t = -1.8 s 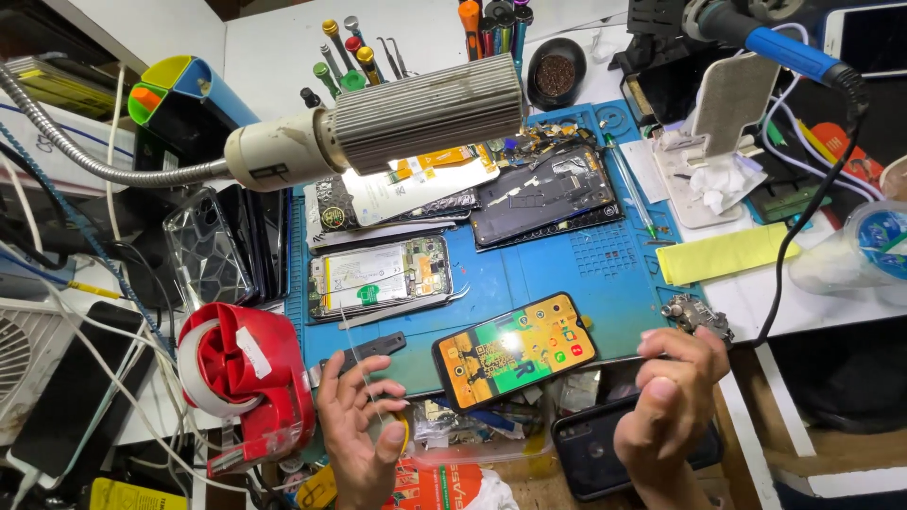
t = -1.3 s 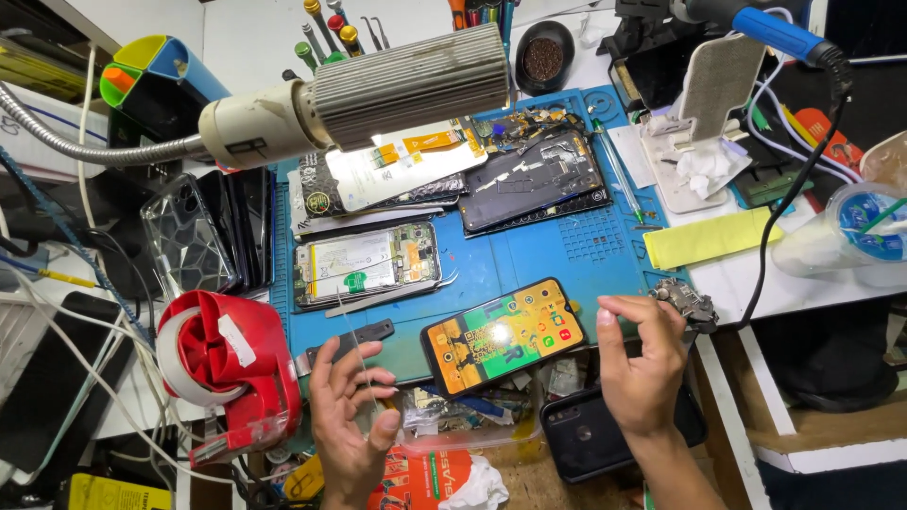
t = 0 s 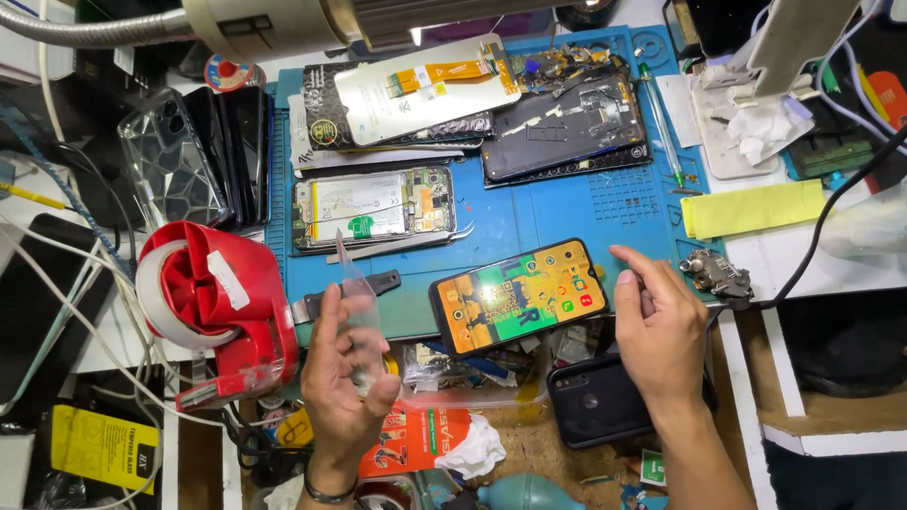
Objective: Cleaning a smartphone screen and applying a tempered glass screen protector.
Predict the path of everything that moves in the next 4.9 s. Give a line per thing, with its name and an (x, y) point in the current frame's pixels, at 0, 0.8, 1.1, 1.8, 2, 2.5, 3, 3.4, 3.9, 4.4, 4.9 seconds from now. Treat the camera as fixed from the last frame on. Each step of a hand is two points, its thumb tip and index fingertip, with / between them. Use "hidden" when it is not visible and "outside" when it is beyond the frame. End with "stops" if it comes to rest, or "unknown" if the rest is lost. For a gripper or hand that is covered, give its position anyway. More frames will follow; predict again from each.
clear tempered glass screen protector: (360, 319) (391, 316) (391, 326) (407, 319) (406, 317) (406, 322) (569, 398) (577, 414) (578, 417) (591, 407) (534, 392)
clear backing film with red pull tab: (360, 316) (391, 313) (391, 324) (407, 317) (406, 315) (406, 320) (574, 398) (582, 413) (583, 417) (593, 407) (540, 393)
left hand: (387, 373)/(332, 292) (412, 365)/(343, 304) (413, 369)/(349, 307) (418, 368)/(353, 308) (420, 365)/(357, 305) (426, 375)/(362, 305) (540, 436)/(550, 399) (548, 434)/(550, 385) (540, 443)/(558, 397) (532, 465)/(547, 401) (530, 436)/(490, 352)
right hand: (628, 276)/(614, 251) (620, 276)/(609, 264) (614, 275)/(606, 263) (615, 274)/(614, 282) (613, 274)/(614, 286) (621, 274)/(618, 277) (698, 391)/(684, 437) (697, 394)/(686, 440) (667, 384)/(665, 428) (658, 424)/(654, 435) (641, 387)/(613, 428)

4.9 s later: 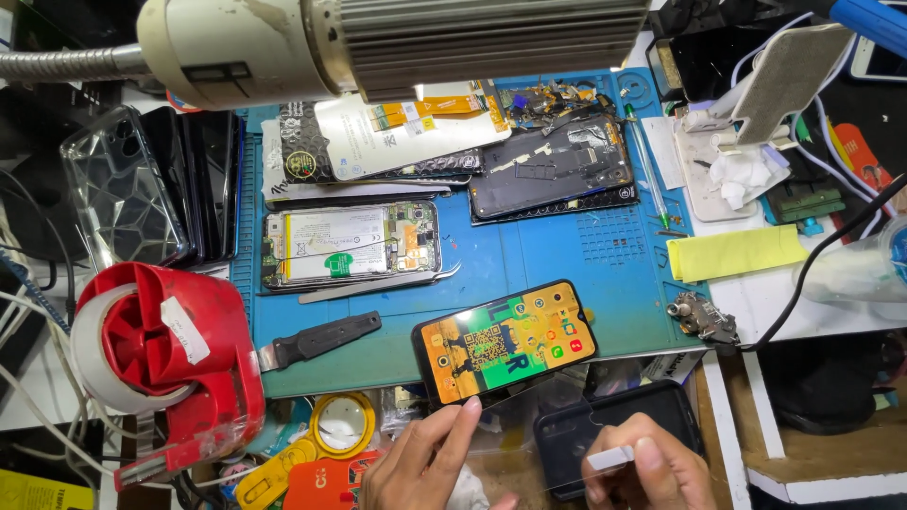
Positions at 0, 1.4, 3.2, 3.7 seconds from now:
clear tempered glass screen protector: (524, 442) (409, 406) (429, 445) (479, 442)
clear backing film with red pull tab: (530, 443) (410, 402) (451, 442) (487, 460)
left hand: (521, 494)/(477, 400) (437, 437)/(384, 363) (420, 486)/(372, 403) (455, 484)/(415, 397)
right hand: (635, 437)/(606, 479) (590, 312)/(589, 329) (537, 466)/(515, 476) (585, 448)/(589, 473)

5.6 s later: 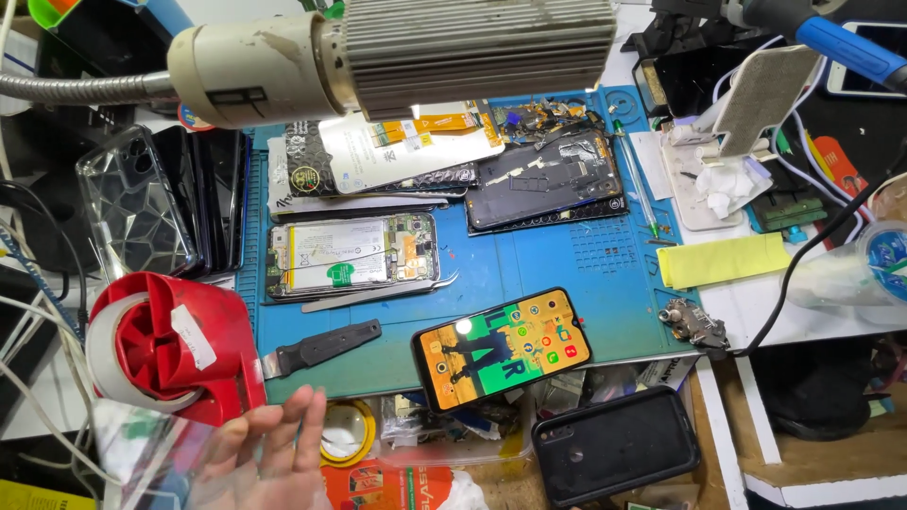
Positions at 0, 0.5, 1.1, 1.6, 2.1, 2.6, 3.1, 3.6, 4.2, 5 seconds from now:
clear tempered glass screen protector: hidden (494, 442) (485, 388) (504, 357) (499, 351) stops
left hand: (248, 440)/(253, 432) (492, 491)/(397, 441) (451, 442)/(331, 359) (435, 422)/(338, 318) (441, 422)/(357, 319) stops
right hand: (577, 493)/(578, 500) (543, 484)/(550, 491) (540, 411)/(554, 363) (542, 407)/(545, 306) (636, 347)/(641, 333) (626, 342)/(625, 326) (627, 335)/(623, 317) stops

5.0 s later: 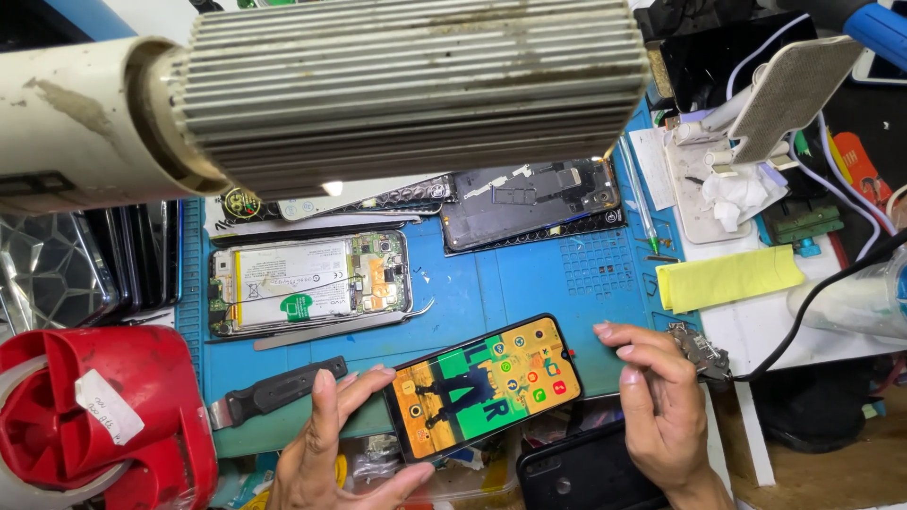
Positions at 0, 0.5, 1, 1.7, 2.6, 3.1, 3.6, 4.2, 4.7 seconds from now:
left hand: (425, 472)/(322, 370) (427, 469)/(324, 371) (428, 467)/(325, 370) (430, 464)/(326, 371) (431, 465)/(333, 369) stops
right hand: (631, 371)/(626, 354) (631, 372)/(626, 355) (596, 409)/(565, 384) (608, 406)/(572, 377) (624, 397)/(597, 368) (613, 398)/(589, 364) (606, 398)/(562, 376) (607, 399)/(561, 379) (628, 398)/(596, 371)

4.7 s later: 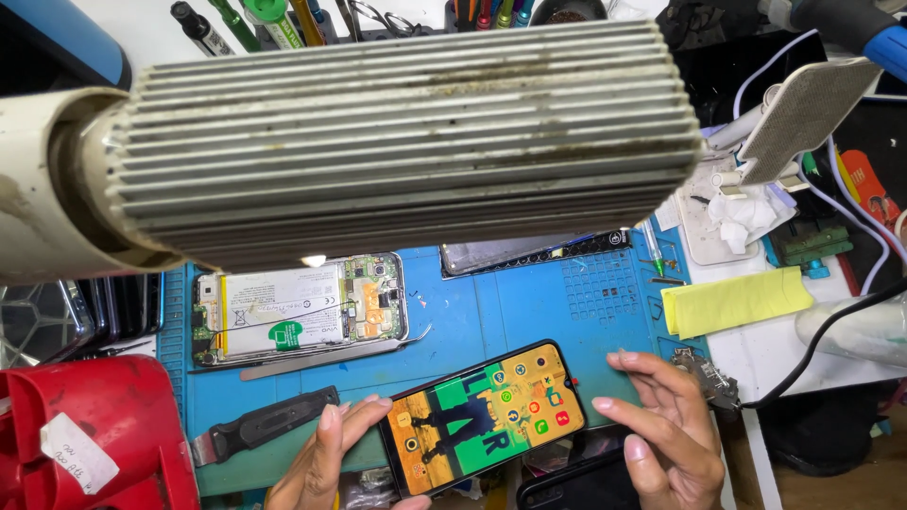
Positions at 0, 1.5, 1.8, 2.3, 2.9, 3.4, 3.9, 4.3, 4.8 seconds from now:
left hand: outside/(331, 403) (423, 499)/(329, 400) (422, 505)/(326, 400) (419, 505)/(327, 399) (325, 407)/(391, 403) (406, 505)/(341, 397) (428, 503)/(334, 408) (429, 498)/(335, 405) (339, 417)/(396, 400)
right hand: (634, 432)/(601, 402) (632, 432)/(598, 402) (621, 440)/(579, 416) (630, 439)/(603, 403) (626, 436)/(599, 404) (624, 436)/(598, 403) (617, 430)/(585, 404) (606, 432)/(563, 407) (593, 437)/(548, 410)

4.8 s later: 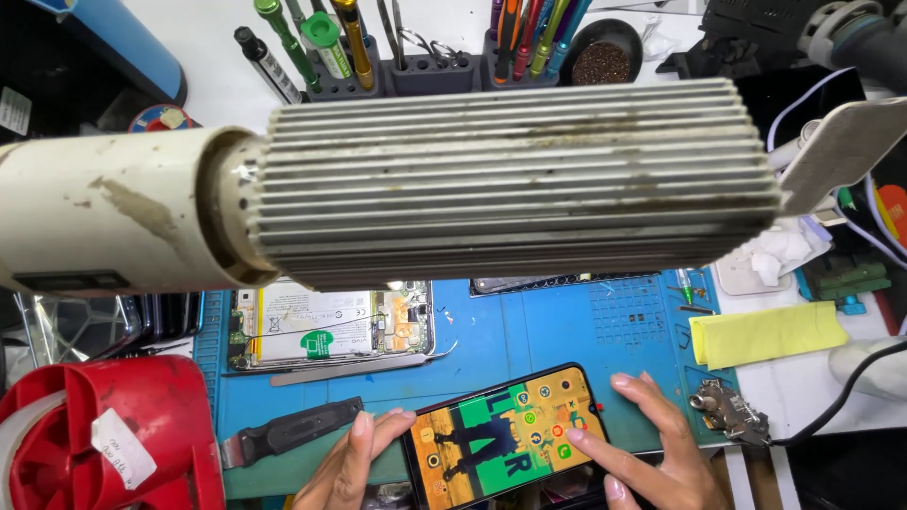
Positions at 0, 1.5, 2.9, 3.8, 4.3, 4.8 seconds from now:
left hand: (366, 429)/(418, 415) (348, 407)/(407, 414) (350, 406)/(407, 414) outside/(362, 417) outside/(354, 419) outside/(358, 431)

